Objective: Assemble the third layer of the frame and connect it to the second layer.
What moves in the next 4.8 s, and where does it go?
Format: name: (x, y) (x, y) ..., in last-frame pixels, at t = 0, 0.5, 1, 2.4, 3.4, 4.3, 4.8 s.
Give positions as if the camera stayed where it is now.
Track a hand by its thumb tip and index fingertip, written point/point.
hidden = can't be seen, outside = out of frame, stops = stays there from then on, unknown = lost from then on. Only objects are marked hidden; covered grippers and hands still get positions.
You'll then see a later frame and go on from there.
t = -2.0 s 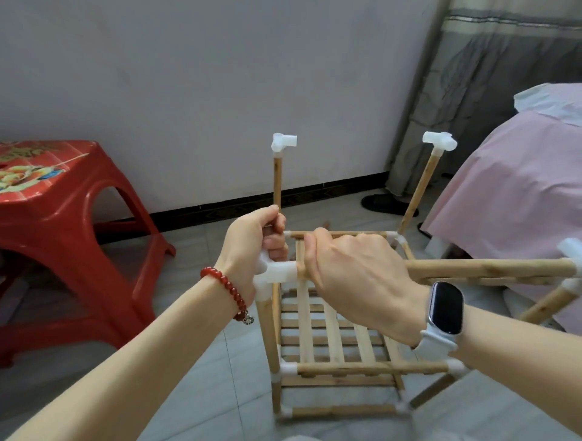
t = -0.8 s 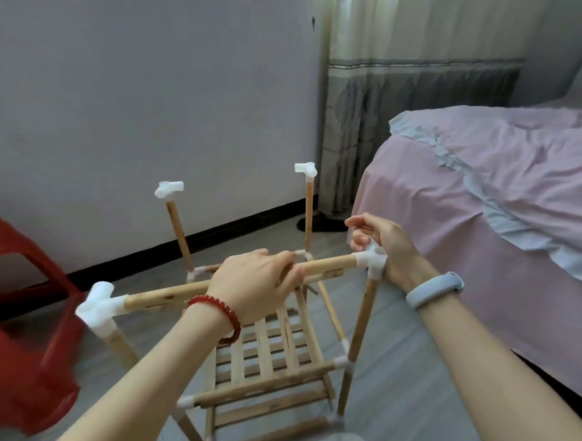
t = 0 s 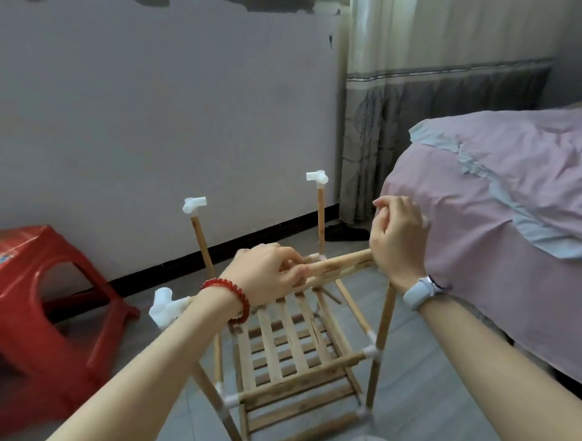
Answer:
wooden rack frame with white connectors: (286, 336) (256, 350) (238, 336) (313, 341) (293, 350) (294, 335) (311, 342)
slatted wooden shelf panel: (291, 282) (293, 283) (288, 283) (355, 290) (345, 262) (329, 242) (336, 241)
left hand: (309, 259)/(307, 259) (165, 271)/(190, 281) (179, 260)/(166, 287) (252, 251)/(250, 260) (185, 266)/(196, 258) (192, 262)/(194, 267) (213, 270)/(231, 266)
right hand: (387, 208)/(375, 206) (200, 275)/(217, 289) (201, 271)/(216, 281) (371, 253)/(386, 260) (257, 304)/(270, 307) (232, 257)/(244, 261) (259, 256)/(279, 282)

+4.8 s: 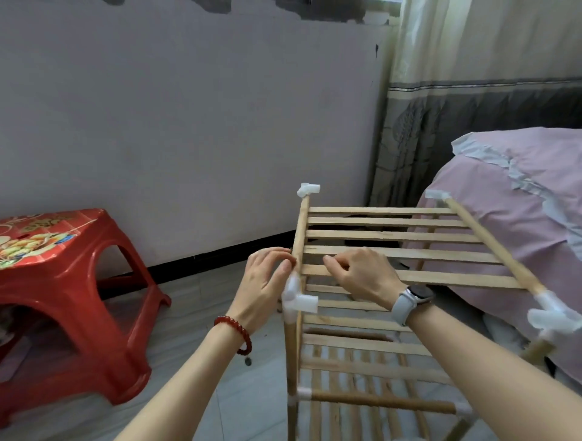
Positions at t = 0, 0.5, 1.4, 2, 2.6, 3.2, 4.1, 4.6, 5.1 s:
wooden rack frame with white connectors: (377, 341) (382, 321) (380, 333) (384, 342) (379, 328) (377, 329) (378, 333) (378, 341) (381, 344)
slatted wooden shelf panel: (400, 246) (399, 238) (376, 230) (373, 237) (380, 237) (396, 241) (400, 245) (407, 248) (404, 248)
left hand: (288, 262)/(299, 260) (358, 281)/(355, 272) (456, 276)/(434, 295) (459, 278)/(444, 310) (395, 243)/(389, 253) (294, 221)/(297, 226) (287, 233)/(292, 232) (299, 244)/(303, 253) (327, 235)/(336, 260)
right hand: (323, 254)/(341, 280) (414, 272)/(417, 280) (518, 283)/(500, 289) (498, 278)/(487, 288) (464, 255)/(457, 268) (307, 251)/(317, 251) (312, 258)/(314, 254) (328, 280)/(335, 273) (359, 269)/(371, 289)

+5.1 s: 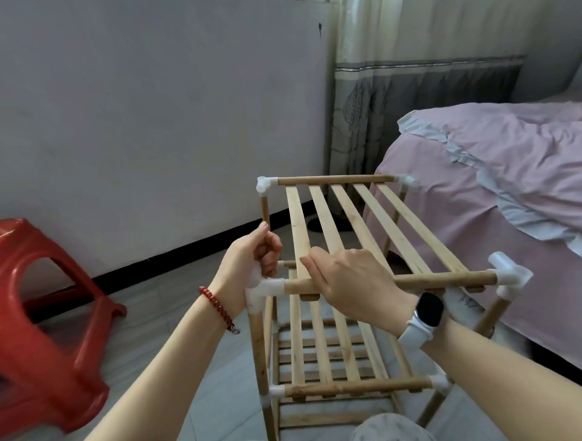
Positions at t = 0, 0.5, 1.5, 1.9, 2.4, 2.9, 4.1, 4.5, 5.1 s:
wooden rack frame with white connectors: (341, 323) (338, 319) (328, 288) (348, 280) (365, 274) stops
slatted wooden shelf panel: (356, 227) (352, 227) (335, 198) (354, 192) (372, 184) stops
round wooden rod: hidden hidden hidden (262, 281) (262, 281) (262, 281) (225, 316) (210, 388) (230, 341)
round wooden rod: hidden hidden hidden (259, 276) (259, 276) (259, 276) (220, 313) (197, 403) (215, 398)
left hand: (269, 222)/(279, 248) (279, 222)/(294, 245) (274, 235)/(276, 226) (290, 219)/(286, 187) (280, 231)/(278, 206) (157, 346)/(159, 333) (196, 359)/(191, 345) (205, 436)/(214, 395) (204, 341)/(207, 326)
right hand: (301, 254)/(317, 273) (312, 250)/(324, 268) (327, 246)/(323, 233) (445, 247)/(429, 235) (362, 254)/(350, 244) (229, 327)/(228, 327) (233, 351)/(230, 352) (243, 408)/(238, 396) (239, 347)/(237, 339)

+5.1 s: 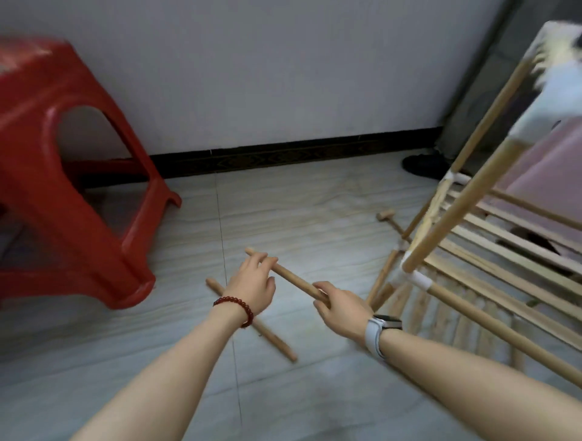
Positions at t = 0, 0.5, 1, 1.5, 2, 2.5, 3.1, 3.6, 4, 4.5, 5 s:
wooden rack frame with white connectors: (500, 246) (500, 246) (501, 264) (487, 274) (491, 278) (486, 283) (482, 277) (463, 270) (458, 269) (434, 267) (429, 264)
slatted wooden shelf panel: outside outside outside outside outside outside outside (514, 135) (514, 131) (499, 124) (490, 120)
round wooden rod: (305, 286) outside outside outside outside outside outside outside outside outside outside
left hand: (271, 273)/(276, 253) (559, 125)/(570, 88) outside outside/(562, 92) (572, 67)/outside (515, 70)/(576, 76) (575, 53)/(533, 61) unknown
right hand: (315, 297)/(311, 284) outside outside outside outside outside outside outside outside outside outside

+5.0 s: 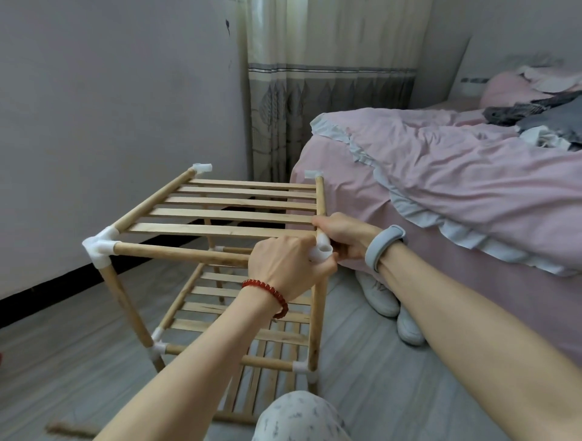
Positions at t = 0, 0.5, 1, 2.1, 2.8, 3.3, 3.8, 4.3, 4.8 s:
wooden rack frame with white connectors: (241, 305) (240, 299) (242, 302) (244, 303) (240, 304) (241, 301) (240, 298) (244, 299) (225, 301)
slatted wooden shelf panel: (232, 206) (239, 202) (233, 202) (229, 206) (224, 205) (237, 202) (240, 199) (241, 199) (203, 202)
round wooden rod: (214, 256) (211, 256) (203, 251) (200, 248) (191, 246) (204, 246) (206, 246) (203, 247) (105, 237)
left hand: (334, 246)/(311, 248) (335, 263)/(313, 258) (318, 268)/(298, 231) (268, 238)/(259, 263) (237, 224)/(229, 263) (333, 248)/(297, 263) (317, 247)/(298, 254) (316, 243)/(295, 253) (179, 261)/(183, 267)
right hand: (313, 221)/(313, 233) (311, 217)/(311, 232) (290, 234)/(295, 248) (325, 217)/(302, 244) (306, 203)/(277, 217) (303, 235)/(301, 248) (299, 233)/(303, 240) (296, 234)/(301, 239) (195, 245)/(198, 251)

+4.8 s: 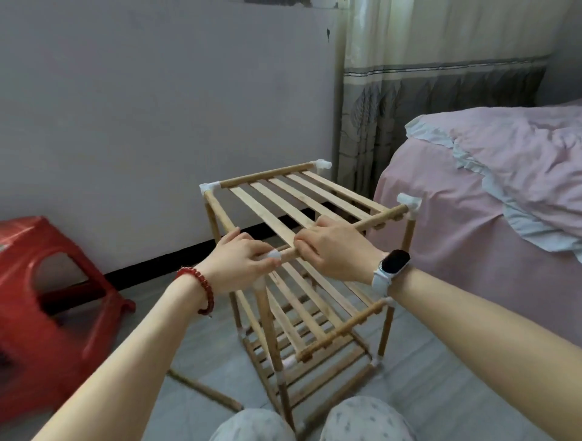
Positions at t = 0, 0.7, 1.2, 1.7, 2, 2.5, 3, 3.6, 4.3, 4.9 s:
wooden rack frame with white connectors: (305, 296) (311, 295) (318, 292) (314, 289) (315, 292) (312, 293) (314, 269) (309, 269) stops
slatted wooden shelf panel: (305, 200) (307, 200) (316, 200) (315, 199) (315, 199) (309, 199) (317, 186) (310, 183) (302, 181) (302, 181)
round wooden rod: (227, 223) (234, 224) (243, 218) (237, 212) (238, 211) (242, 213) (264, 198) (257, 199) (250, 200) (250, 200)
round wooden rod: (202, 389) (202, 389) (202, 389) (202, 389) (202, 389) (202, 389) (202, 389) (191, 382) (191, 340) (304, 147)
left hand: (281, 250)/(283, 256) (261, 233)/(266, 212) (268, 232)/(274, 210) (262, 206)/(278, 220) (262, 209)/(272, 224) (268, 211)/(281, 223) (263, 200)/(268, 188) (169, 411)/(164, 396) (151, 363)/(155, 354) (292, 184)/(296, 175)
right hand: (295, 238)/(295, 244) (290, 230)/(288, 250) (291, 238)/(289, 253) (302, 214)/(301, 228) (308, 211)/(312, 231) (308, 205)/(311, 224) (298, 178)/(291, 175) (218, 387)/(223, 381) (211, 352)/(215, 354) (332, 191)/(325, 190)

